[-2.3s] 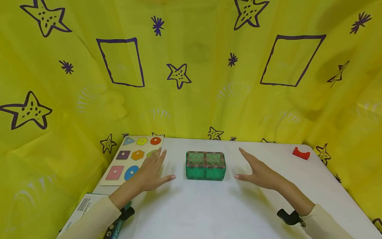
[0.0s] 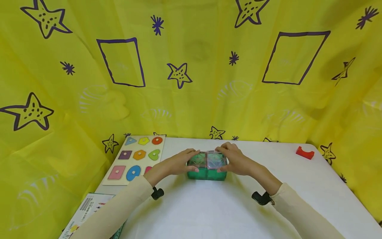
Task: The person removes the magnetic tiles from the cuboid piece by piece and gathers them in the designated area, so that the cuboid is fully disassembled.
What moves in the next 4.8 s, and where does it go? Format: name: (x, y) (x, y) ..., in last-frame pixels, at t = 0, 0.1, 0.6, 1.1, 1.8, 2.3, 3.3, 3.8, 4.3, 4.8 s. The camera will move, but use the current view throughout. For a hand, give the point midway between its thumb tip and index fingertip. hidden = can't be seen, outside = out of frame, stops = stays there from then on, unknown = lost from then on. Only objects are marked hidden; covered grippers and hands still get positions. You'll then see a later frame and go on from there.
pink square magnetic tile: (216, 160) (216, 160) (229, 149) (254, 143) (271, 153) (273, 154) (271, 151) stops
right hand: (219, 161) (219, 161) (232, 151) (256, 145) (277, 154) (279, 158) (274, 153) (240, 151) (227, 157) (230, 159)

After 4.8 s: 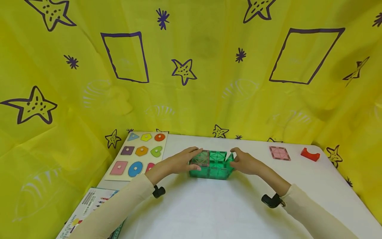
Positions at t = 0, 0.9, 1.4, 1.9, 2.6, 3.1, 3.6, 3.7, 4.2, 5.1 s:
green square magnetic tile: (230, 163) (237, 165) (254, 152) (259, 151) stops
right hand: (233, 159) (243, 165) (259, 152) (266, 154) (265, 150) (243, 144) (226, 168) (225, 171) (222, 173) (229, 171)

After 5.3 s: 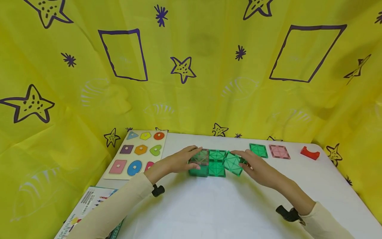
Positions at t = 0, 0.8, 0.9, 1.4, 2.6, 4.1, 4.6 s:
green square magnetic tile: (233, 163) (242, 145) (241, 145) (241, 146) (238, 148) stops
right hand: (238, 160) (247, 140) (246, 140) (245, 141) (235, 138) (220, 153) (223, 151)

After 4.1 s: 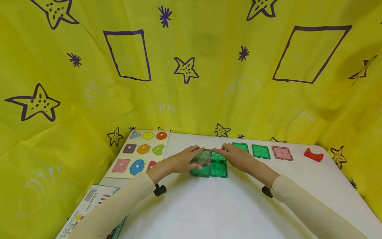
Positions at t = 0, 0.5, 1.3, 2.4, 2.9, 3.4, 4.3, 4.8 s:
green square magnetic tile: (219, 155) (221, 154) (259, 153) (291, 172) (291, 174) (290, 177) stops
right hand: (222, 154) (225, 151) (265, 149) (302, 169) unknown

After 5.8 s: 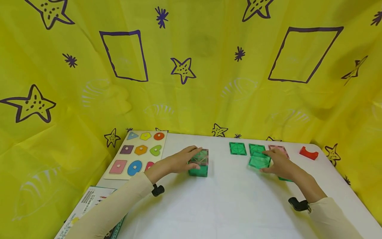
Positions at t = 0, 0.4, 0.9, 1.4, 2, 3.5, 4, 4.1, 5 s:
pink square magnetic tile: (200, 157) (200, 157) (200, 157) (200, 157) (200, 157) (205, 157) (228, 156) (232, 158) (238, 164)
right hand: (264, 163) (269, 167) (266, 170) (266, 173) (229, 156) (212, 157) (233, 157) (237, 158) (245, 166)

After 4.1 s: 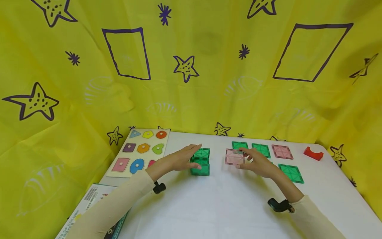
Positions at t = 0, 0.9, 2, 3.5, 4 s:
pink square magnetic tile: (235, 157) (241, 164) stops
green square magnetic tile: (200, 170) (200, 170) (200, 169) (209, 175) (233, 176)
right hand: (240, 158) (248, 166) (206, 167) (212, 173) (239, 171)

